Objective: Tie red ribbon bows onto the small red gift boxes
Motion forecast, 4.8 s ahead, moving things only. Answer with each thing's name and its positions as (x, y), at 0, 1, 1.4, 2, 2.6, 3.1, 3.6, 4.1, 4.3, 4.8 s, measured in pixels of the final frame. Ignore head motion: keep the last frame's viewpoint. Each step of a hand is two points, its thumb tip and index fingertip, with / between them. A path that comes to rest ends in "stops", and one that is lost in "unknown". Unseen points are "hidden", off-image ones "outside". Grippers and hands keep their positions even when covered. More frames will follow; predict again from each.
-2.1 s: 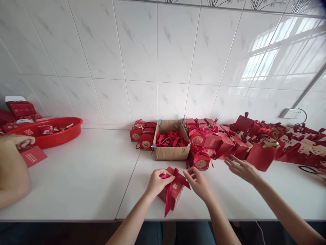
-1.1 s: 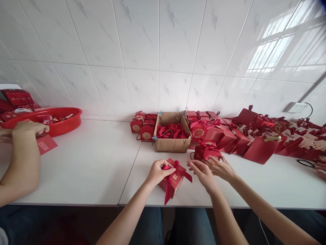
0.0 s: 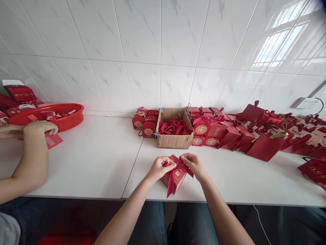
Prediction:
left hand: (177, 165)/(169, 169) (171, 157)/(173, 160) (170, 158)/(173, 160) (171, 163)/(169, 167) (169, 160)/(167, 168) (168, 160)/(169, 168) (173, 161)/(171, 164) (176, 167)/(173, 169) (176, 169)/(171, 170) (155, 166)/(159, 162)
right hand: (181, 156)/(180, 159) (174, 167)/(173, 169) (174, 167)/(174, 167) (180, 160)/(182, 165) (171, 169)/(171, 169) (173, 170)/(173, 171) (180, 160)/(182, 164) (182, 160)/(184, 165) (182, 160)/(185, 165) (187, 180)/(186, 169)

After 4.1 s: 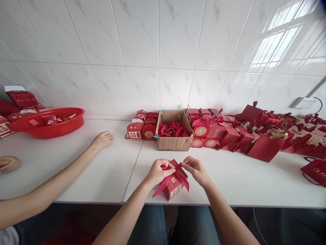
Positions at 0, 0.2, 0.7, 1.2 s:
red gift box with ribbon bow: (173, 182) (173, 182) (173, 180) (204, 172)
left hand: (176, 169)/(173, 172) (176, 171)/(171, 172) (155, 169)/(160, 164) (166, 183)/(166, 174)
right hand: (182, 163)/(184, 167) (182, 162)/(185, 167) (188, 182)/(187, 172) (197, 182)/(218, 172)

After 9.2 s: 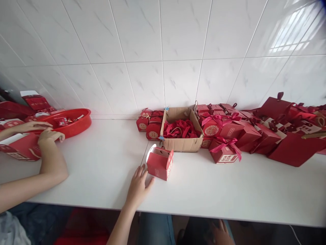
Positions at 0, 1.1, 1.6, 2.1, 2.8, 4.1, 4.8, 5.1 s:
small red gift box: (160, 163) (160, 163) (160, 163) (160, 163) (160, 163) (160, 163) (164, 165) (168, 174)
red satin ribbon: hidden (189, 131) (194, 150) (204, 194) (190, 220) (188, 199) (197, 191) (198, 196)
left hand: (153, 178)/(151, 168) (152, 178)/(146, 164) (152, 178)/(146, 164) (152, 202)/(156, 183) (168, 197)/(169, 212) (131, 179)/(136, 179) (158, 161)/(160, 159) (161, 170)/(164, 168)
right hand: (210, 235)/(208, 221) (191, 133)/(188, 132) unknown

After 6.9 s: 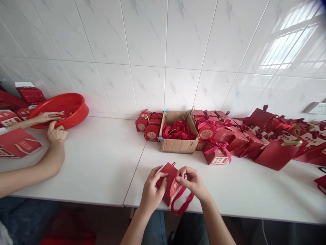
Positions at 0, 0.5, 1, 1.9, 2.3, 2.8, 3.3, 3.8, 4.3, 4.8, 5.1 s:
red satin ribbon: (180, 209) (182, 210) (214, 225) (182, 188) (182, 188) (181, 188) (182, 188) (181, 187) (197, 202) (186, 222) (183, 178)
left hand: (164, 179)/(169, 176) (166, 178)/(170, 176) (166, 178)/(170, 177) (166, 179)/(168, 174) (166, 179)/(168, 175) (166, 180)/(169, 175) (167, 178)/(169, 174) (166, 180)/(169, 176) (167, 178)/(170, 174) (173, 214)/(173, 189) (180, 194)/(184, 208)
right hand: (177, 178)/(184, 181) (180, 177)/(178, 178) (224, 172)/(223, 172) (166, 168)/(170, 161) (166, 169)/(169, 162) (162, 168)/(160, 163) (160, 170)/(159, 170) (162, 165)/(160, 167) outside outside (197, 202)/(192, 183)

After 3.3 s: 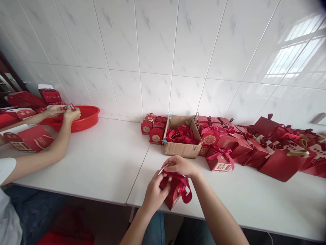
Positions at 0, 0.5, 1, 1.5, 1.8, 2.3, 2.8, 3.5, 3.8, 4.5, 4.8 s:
small red gift box: (172, 189) (172, 189) (173, 189) (178, 183) (178, 183) (178, 183) (176, 187) (181, 192) (182, 193) (181, 195) (181, 196)
red satin ribbon: (184, 189) (184, 189) (199, 198) (189, 212) (187, 178) (156, 173) (161, 163) (181, 176) (183, 178) stops
left hand: (170, 179)/(172, 176) (169, 181)/(172, 177) (170, 179)/(173, 176) (175, 211)/(176, 187) (183, 192)/(186, 206) (145, 135)/(151, 133) (126, 134)/(127, 140) (146, 140)/(150, 142) (159, 139)/(163, 144) (171, 146)/(172, 144) (169, 144)/(167, 144)
right hand: (164, 171)/(163, 171) (166, 166)/(164, 168) outside outside (199, 200)/(195, 182) (187, 189)/(183, 194) (218, 164)/(219, 177) (235, 155)/(239, 170) (234, 151)/(237, 167) (212, 147)/(212, 134) (206, 146)/(207, 143)

